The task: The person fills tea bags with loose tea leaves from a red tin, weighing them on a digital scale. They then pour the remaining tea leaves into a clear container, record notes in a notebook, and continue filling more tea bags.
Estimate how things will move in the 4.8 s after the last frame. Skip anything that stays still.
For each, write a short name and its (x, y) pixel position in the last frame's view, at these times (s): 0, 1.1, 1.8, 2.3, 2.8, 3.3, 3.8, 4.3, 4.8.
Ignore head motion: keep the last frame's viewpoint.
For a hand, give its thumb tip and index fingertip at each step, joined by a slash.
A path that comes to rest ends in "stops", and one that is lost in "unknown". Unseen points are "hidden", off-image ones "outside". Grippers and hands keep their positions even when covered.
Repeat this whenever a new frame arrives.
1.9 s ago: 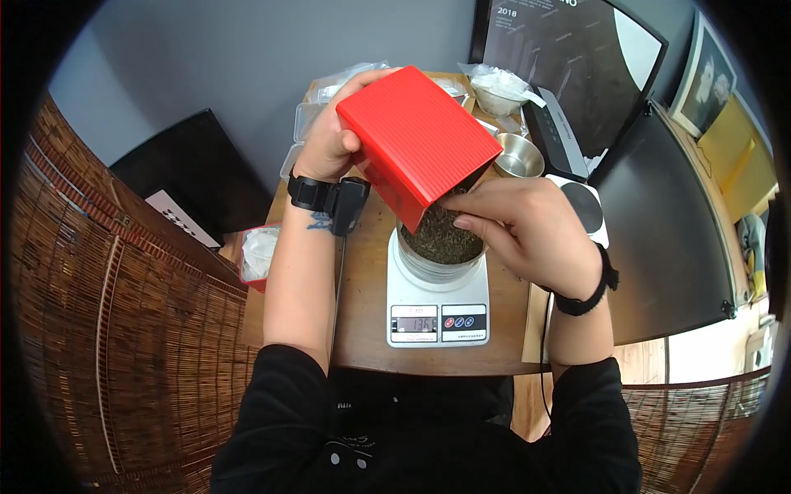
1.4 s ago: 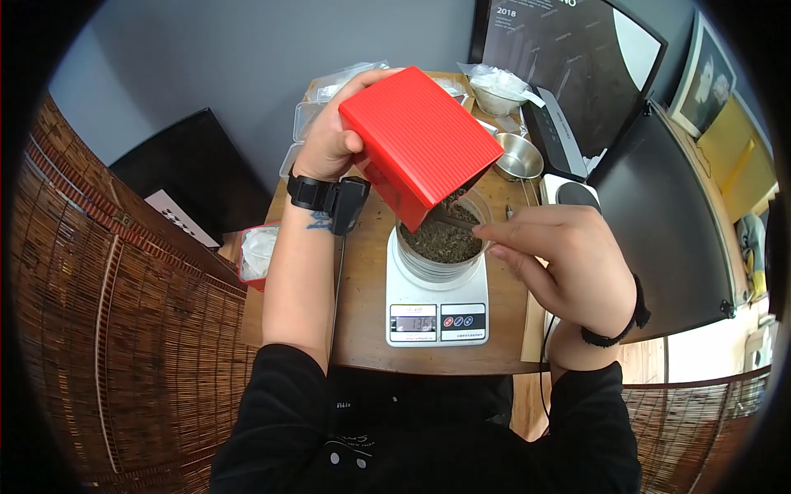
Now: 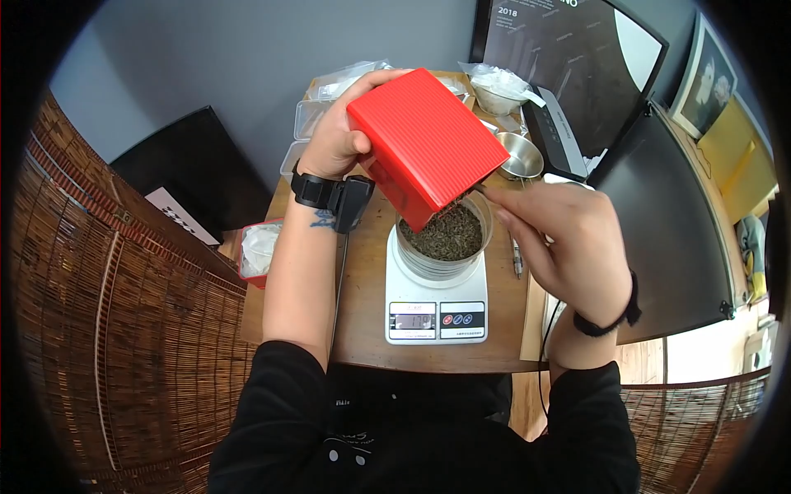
red tea tin: (425, 144) (411, 137) (419, 140) (411, 137) (411, 136) (418, 140) (421, 141) (421, 144) (414, 139)
metal spoon: (480, 188) (466, 228) (467, 229) (445, 228) (469, 251) (475, 221) (469, 188) (473, 195) (471, 187)
left hand: (363, 146)/(405, 72) (342, 139)/(389, 64) (351, 142)/(397, 66) (342, 139)/(386, 64) (343, 136)/(388, 62) (353, 138)/(395, 63) (360, 151)/(399, 65) (355, 164)/(399, 65) (345, 173)/(390, 56)
right hand: (507, 216)/(500, 203) (499, 251)/(493, 234) (505, 256)/(494, 241) (472, 238)/(473, 236) (513, 265)/(503, 252) (502, 218)/(503, 219) (490, 211)/(488, 201) (494, 223)/(501, 219) (492, 207)/(483, 193)

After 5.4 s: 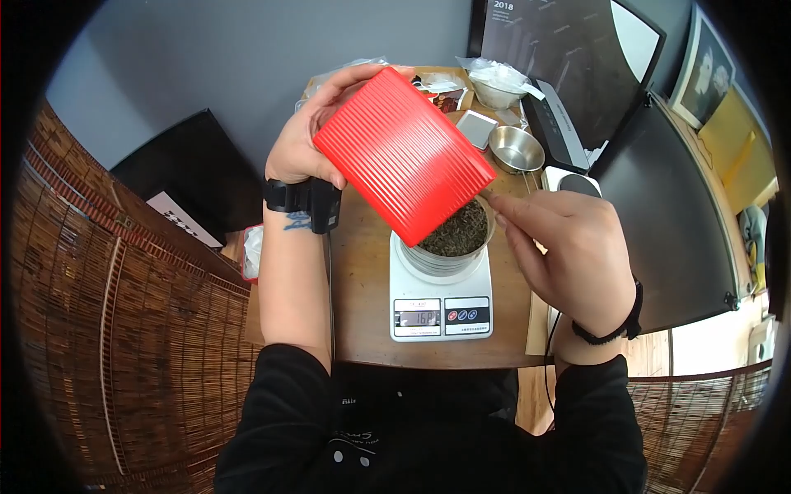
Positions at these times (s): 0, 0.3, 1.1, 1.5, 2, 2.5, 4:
red tea tin: (404, 154) (399, 138) (401, 132) (407, 124) stops
metal spoon: (484, 194) (480, 186) hidden hidden (448, 168) (479, 168) (426, 185)
left hand: (335, 194)/(378, 59) (338, 171)/(370, 49) (328, 152)/(379, 46) (339, 135)/(378, 71) (324, 102)/(378, 84) (343, 95)/(383, 81) (332, 91)/(378, 80)
right hand: (508, 225)/(504, 210) (512, 207)/(508, 194) (489, 175)/(479, 153) (496, 169)/(491, 153) (488, 180)/(481, 163) (506, 194)/(504, 179) (441, 193)/(443, 181)

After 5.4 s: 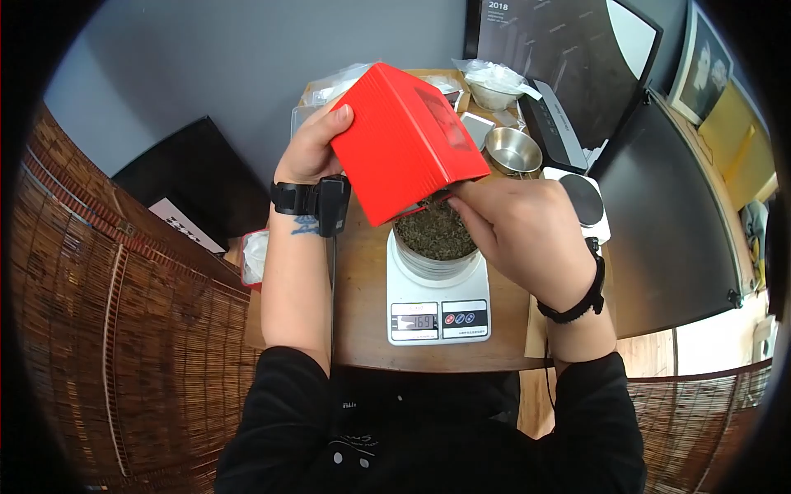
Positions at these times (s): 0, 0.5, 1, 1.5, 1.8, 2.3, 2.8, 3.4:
metal spoon: (442, 195) (467, 211) (474, 208) (462, 216) (474, 197) (474, 209) (472, 212) (480, 214)
left hand: (339, 105)/(382, 86) (345, 110)/(383, 83) (344, 119)/(385, 80) (344, 115)/(384, 80) (340, 111)/(384, 81) (337, 119)/(379, 79) (349, 121)/(388, 78) (357, 120)/(394, 81)
right hand: (460, 205)/(471, 206) (494, 236)/(510, 240) (496, 239)/(501, 233) (489, 243)/(490, 233) (495, 221)/(499, 207) (491, 230)/(501, 227) (489, 235)/(500, 231) (504, 236)/(510, 227)

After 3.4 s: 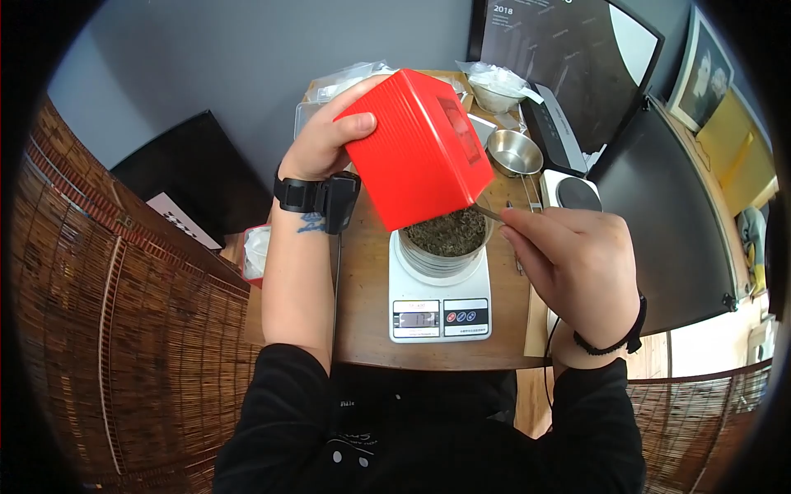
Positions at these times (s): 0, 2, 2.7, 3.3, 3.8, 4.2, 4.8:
left hand: (368, 116)/(404, 80) (377, 119)/(407, 78) (392, 126)/(415, 83) (389, 125)/(411, 81) (378, 115)/(407, 79) (375, 111)/(406, 82) (381, 115)/(412, 83)

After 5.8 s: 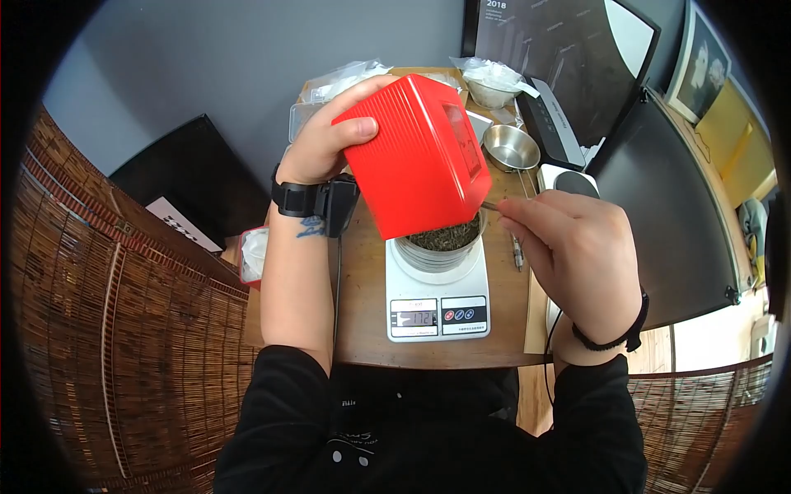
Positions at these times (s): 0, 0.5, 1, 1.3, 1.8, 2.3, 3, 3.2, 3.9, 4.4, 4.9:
red tea tin: (414, 156) (413, 151) (414, 148) (412, 145) (413, 149) (416, 151) (407, 122) (410, 122) (417, 123) (427, 129) (416, 136)
metal spoon: (489, 205) (490, 205) (497, 194) (480, 213) (487, 205) (492, 211) (484, 151) (464, 147) (468, 145) (491, 174) (476, 190)
left hand: (374, 121)/(401, 80) (375, 116)/(399, 75) (376, 113)/(400, 74) (366, 110)/(392, 75) (363, 111)/(395, 80) (371, 116)/(400, 81) (305, 82)/(368, 71) (305, 72)/(371, 65) (317, 68)/(376, 66) (331, 71)/(388, 67) (330, 82)/(387, 79)
right hand: (511, 223)/(522, 220) (514, 227)/(519, 221) (519, 219)/(522, 206) (504, 234)/(505, 222) (509, 226)/(514, 215) (516, 228)/(519, 217) (505, 178)/(507, 160) (481, 173)/(484, 157) (484, 168)/(492, 163) (514, 183)/(515, 177) (505, 214)/(507, 198)

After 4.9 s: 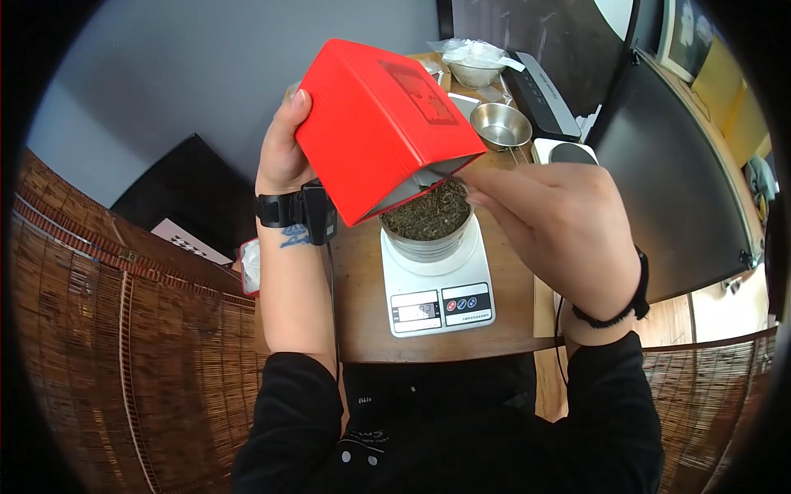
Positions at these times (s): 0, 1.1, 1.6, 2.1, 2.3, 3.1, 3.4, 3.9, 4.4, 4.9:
red tea tin: (384, 128) (376, 136) (371, 137) (368, 130) (366, 125) (382, 143) (380, 140) (374, 130) (370, 138) (389, 137)
metal spoon: (447, 177) (451, 201) (442, 183) (440, 173) (441, 186) (467, 188) (469, 195) (461, 189) (461, 180) (465, 205)
left hand: (288, 91)/(347, 76) (309, 104)/(349, 73) (302, 99)/(348, 70) (298, 95)/(343, 74) (290, 92)/(339, 73) (338, 101)/(360, 72) (325, 98)/(358, 68) (304, 90)/(347, 66) (310, 96)/(350, 69) (351, 92)/(367, 76)
right hand: (483, 198)/(482, 181) (490, 220)/(485, 209) (471, 197)/(466, 185) (462, 191)/(464, 178) (477, 199)/(467, 180) (493, 205)/(486, 186) (493, 209)/(489, 191) (500, 209)/(498, 192) (484, 199)/(481, 184) (499, 221)/(497, 205)

